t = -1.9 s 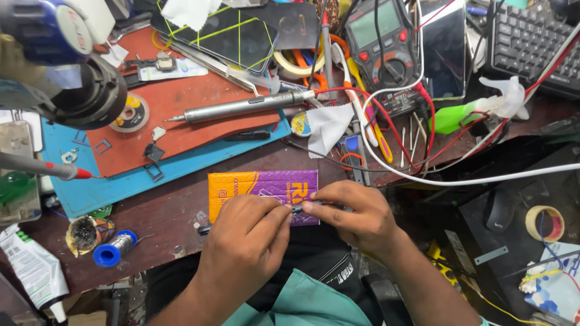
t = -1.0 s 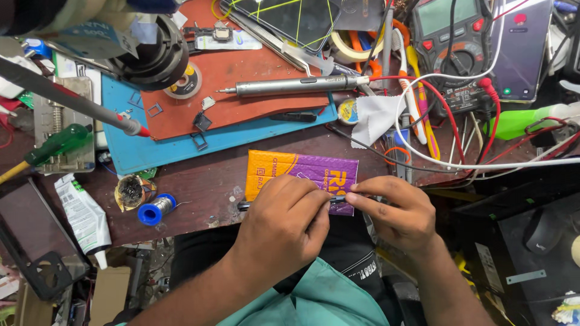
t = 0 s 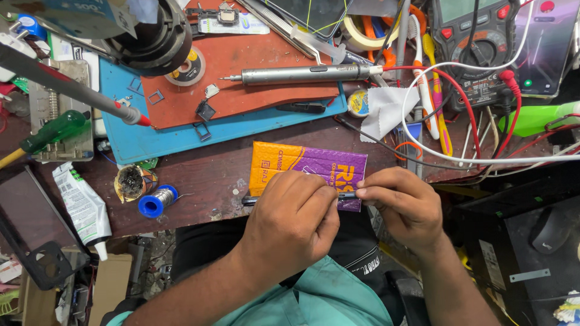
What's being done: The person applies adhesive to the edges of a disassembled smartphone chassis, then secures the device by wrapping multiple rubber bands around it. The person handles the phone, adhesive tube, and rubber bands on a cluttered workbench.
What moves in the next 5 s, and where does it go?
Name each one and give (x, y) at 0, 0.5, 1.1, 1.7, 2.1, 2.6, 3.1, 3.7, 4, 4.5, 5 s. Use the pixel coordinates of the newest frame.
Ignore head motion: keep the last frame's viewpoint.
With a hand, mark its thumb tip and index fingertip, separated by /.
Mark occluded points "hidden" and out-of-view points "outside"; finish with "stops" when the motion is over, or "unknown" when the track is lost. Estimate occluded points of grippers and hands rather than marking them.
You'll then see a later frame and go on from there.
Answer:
dark blue smartphone: (317, 197) (318, 196) (319, 195) (317, 196) (317, 197) (315, 197) (315, 196) (306, 199) stops
left hand: (333, 204)/(331, 195) (335, 204)/(334, 192) (342, 208)/(345, 188) (337, 204)/(342, 188) (335, 207)/(334, 194) (337, 205)/(333, 193) (344, 204)/(344, 194) (346, 208)/(340, 198) (345, 207)/(341, 199) (345, 208)/(339, 198) (341, 211)/(337, 201)
right hand: (370, 198)/(362, 189) (367, 198)/(362, 190) (371, 199)/(356, 189) (372, 200)/(355, 190) (373, 205)/(353, 190) (366, 203)/(348, 192) (368, 200)/(354, 187) outside (567, 75)/(558, 58) (568, 33)/(571, 26) (504, 10)/(547, 23)

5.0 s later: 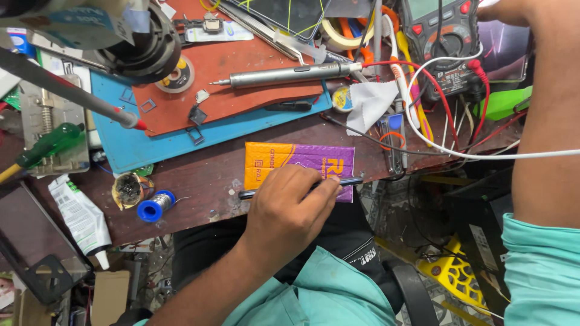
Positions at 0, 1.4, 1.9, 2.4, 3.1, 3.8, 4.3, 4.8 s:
dark blue smartphone: (301, 187) (297, 195) (295, 193) (297, 189) (278, 182) stops
smartphone with video call screen: (503, 38) outside outside outside stops
left hand: (336, 194)/(332, 184) (333, 199)/(328, 192) (331, 196)/(326, 190) (333, 194)/(328, 185) (310, 187)/(304, 174) (304, 194)/(298, 173) (314, 187)/(304, 177) (291, 197)/(283, 172)
right hand: (468, 4)/(508, 14) outside (432, 1)/outside (549, 161)/(578, 133) (328, 179)/(331, 161) (321, 185)/(322, 167) (337, 184)/(329, 169) (337, 183)/(330, 167)

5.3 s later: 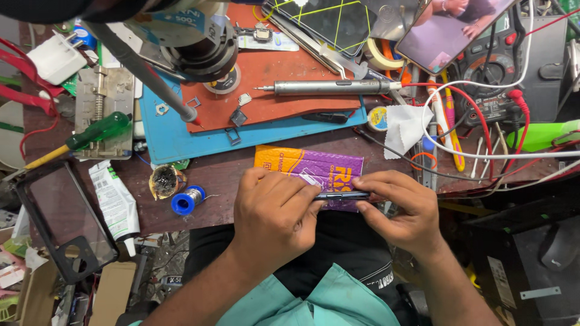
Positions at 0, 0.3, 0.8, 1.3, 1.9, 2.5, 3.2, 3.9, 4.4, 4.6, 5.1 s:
left hand: (320, 206)/(316, 191) (325, 206)/(317, 191) (325, 205)/(318, 193) (322, 202)/(319, 191) (324, 202)/(320, 190) (342, 210)/(338, 190) (340, 204)/(350, 192) (341, 206)/(349, 194) (342, 209)/(348, 183) (300, 215)/(284, 169) (250, 203)/(255, 185)
right hand: (359, 205)/(357, 182) (348, 203)/(348, 184) (351, 203)/(350, 188) (360, 202)/(356, 183) (366, 199)/(356, 188) (365, 201)/(356, 190) (364, 195)/(369, 173) (363, 194)/(369, 190) (361, 194)/(360, 179) stops

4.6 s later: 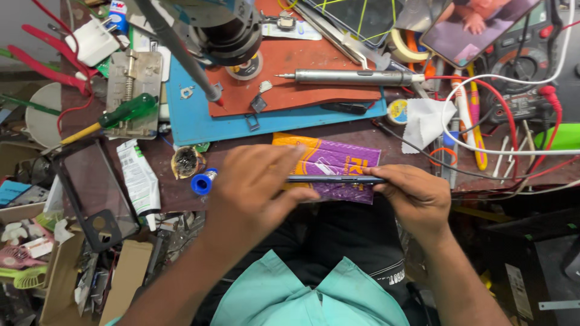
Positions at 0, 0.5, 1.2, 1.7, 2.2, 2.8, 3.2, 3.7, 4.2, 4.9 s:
orange rubber band: (443, 158) (443, 158) (443, 158) (443, 158) (443, 158) (443, 158) (443, 158) (443, 158) (455, 141) (396, 160)
left hand: (312, 198)/(300, 151) (265, 186)/(270, 168) (275, 181)/(270, 169) (308, 186)/(300, 175) (361, 194)/(370, 172) (359, 190)/(367, 177) (358, 188)/(362, 179) (356, 188)/(361, 181) (356, 190)/(360, 184) (361, 198)/(364, 177)
right hand: (375, 184)/(376, 170) (374, 182)/(375, 169) (374, 183)/(376, 169) (372, 185)/(374, 170) (374, 184)/(375, 171) (385, 183)/(378, 170) (381, 182)/(382, 173) (451, 158)/(461, 152) (461, 143)/(469, 138) (407, 168)/(396, 164)

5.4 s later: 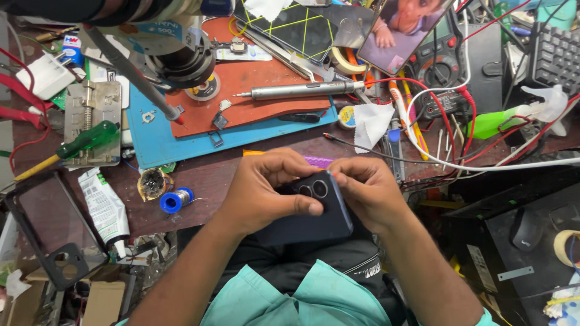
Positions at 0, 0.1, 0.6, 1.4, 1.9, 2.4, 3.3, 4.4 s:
dark blue smartphone: (301, 210) (300, 222) (296, 241) (253, 195) (277, 229) (257, 207) (274, 247) (304, 235)
orange rubber band: (330, 172) (341, 193) (329, 203) (297, 215) (331, 221) (323, 216) (334, 248) (318, 233)
left hand: (316, 211)/(316, 178) (306, 221)/(309, 186) (314, 241)/(310, 212) (264, 189)/(242, 163) (321, 243)/(320, 231) (294, 187)/(288, 178) (326, 272)/(305, 264) (322, 242)/(296, 206)
right hand: (339, 178)/(334, 185) (355, 184)/(350, 201) (353, 206)/(333, 186) outside/(353, 301) (350, 206)/(322, 201) (319, 290)/(335, 268) (344, 246)/(320, 221) (332, 253)/(327, 227)

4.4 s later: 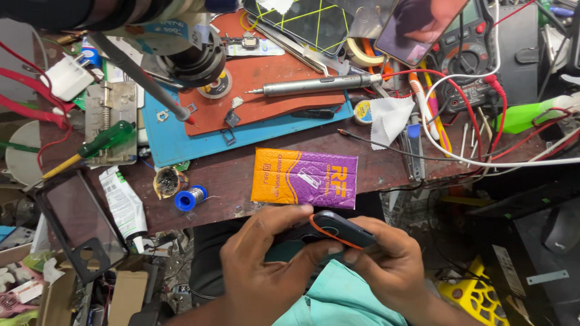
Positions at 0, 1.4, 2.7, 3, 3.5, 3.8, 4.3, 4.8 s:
dark blue smartphone: (317, 237) (331, 257) (309, 194) (313, 180) (301, 176) (303, 168) (308, 164) (346, 142)
orange rubber band: (332, 235) (342, 256) (307, 185) (311, 174) (301, 170) (303, 163) (310, 167) (359, 101)
left hand: (336, 246)/(308, 209) (339, 257)/(333, 233) (312, 194)/(307, 184) (314, 183)/(306, 174) (304, 179)/(298, 153) (300, 174)/(306, 154) (305, 180)/(301, 156) (309, 190)/(307, 173)
right hand: (346, 255)/(341, 228) (343, 265)/(341, 247) (327, 183)/(321, 173) (324, 183)/(326, 165) (314, 176)/(314, 168) (312, 173)/(313, 162) (317, 174)/(313, 164) (340, 173)/(343, 139)

